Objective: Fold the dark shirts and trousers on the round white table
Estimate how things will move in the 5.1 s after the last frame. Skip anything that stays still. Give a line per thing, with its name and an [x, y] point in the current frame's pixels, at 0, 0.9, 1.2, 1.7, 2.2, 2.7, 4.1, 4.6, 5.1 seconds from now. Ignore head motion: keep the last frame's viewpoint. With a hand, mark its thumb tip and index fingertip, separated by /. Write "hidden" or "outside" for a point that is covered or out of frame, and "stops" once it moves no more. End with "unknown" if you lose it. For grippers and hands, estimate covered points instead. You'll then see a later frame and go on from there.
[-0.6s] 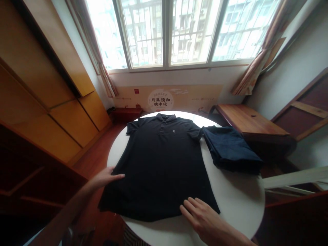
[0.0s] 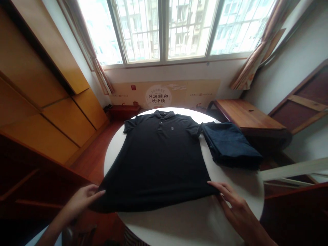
black polo shirt: [159, 163] [159, 162] [159, 161] [160, 167] [161, 169] [161, 164] [166, 161] stops
right hand: [218, 193]/[208, 184] [210, 192]/[204, 186] [214, 212]/[213, 209] [216, 202]/[210, 193] [187, 172]/[186, 172] [166, 159]/[166, 160] unknown

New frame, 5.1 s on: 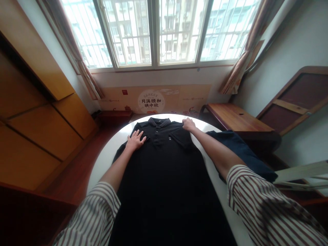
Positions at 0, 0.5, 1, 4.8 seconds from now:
black polo shirt: [164, 176] [162, 177] [162, 191] [165, 198]
right hand: [181, 125]/[181, 124] [169, 128]/[170, 124] [173, 170]/[169, 163] unknown

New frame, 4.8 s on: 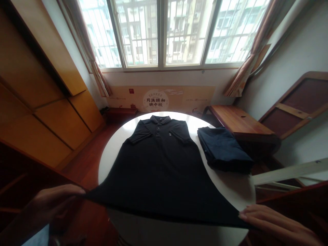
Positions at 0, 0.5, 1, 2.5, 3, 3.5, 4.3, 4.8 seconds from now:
black polo shirt: [160, 171] [160, 160] [160, 156] [160, 149] [160, 151] [159, 141] [161, 135] [163, 135]
left hand: [72, 196]/[80, 194] [89, 176]/[90, 172] [93, 164]/[95, 162] [94, 154]/[95, 156] [92, 160]/[95, 161] [126, 122]/[125, 123] [136, 112]/[135, 114] [141, 114]/[140, 113]

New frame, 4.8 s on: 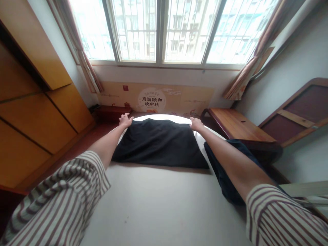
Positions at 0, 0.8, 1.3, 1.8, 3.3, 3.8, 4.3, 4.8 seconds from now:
black polo shirt: [160, 143] [159, 141] [161, 148] [169, 185] [175, 185] [182, 181] [194, 177] [191, 183]
left hand: [134, 117]/[133, 116] [116, 150]/[126, 146] [72, 111]/[77, 110] [125, 147]/[132, 142] [129, 209]/[125, 184] [200, 238]/[209, 217] [249, 243]/[251, 223] [181, 242]/[179, 219]
right hand: [190, 125]/[189, 121] [198, 156]/[190, 153] unknown

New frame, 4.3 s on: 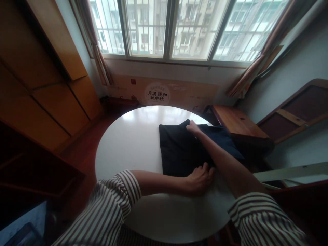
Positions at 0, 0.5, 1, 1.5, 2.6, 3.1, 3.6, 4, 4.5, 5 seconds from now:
black polo shirt: [183, 149] [181, 152] [181, 153] [183, 151] [157, 152] [157, 152] [156, 150] [156, 161] [157, 166] [156, 170]
left hand: [210, 181]/[214, 172] [169, 180]/[169, 171] [170, 184]/[169, 180] [165, 130]/[161, 132] [143, 126]/[142, 124] [146, 125]/[142, 125] [146, 118]/[145, 117] [128, 173]/[139, 172] [145, 150]/[149, 143] [142, 159]/[139, 153]
right hand: [186, 127]/[187, 124] [162, 132]/[161, 127] [164, 132]/[163, 125] [173, 181]/[164, 168] [131, 210]/[130, 178] [167, 127]/[168, 127] [164, 122]/[165, 119] [186, 169]/[173, 167] [163, 151]/[162, 142] [168, 155]/[171, 152]

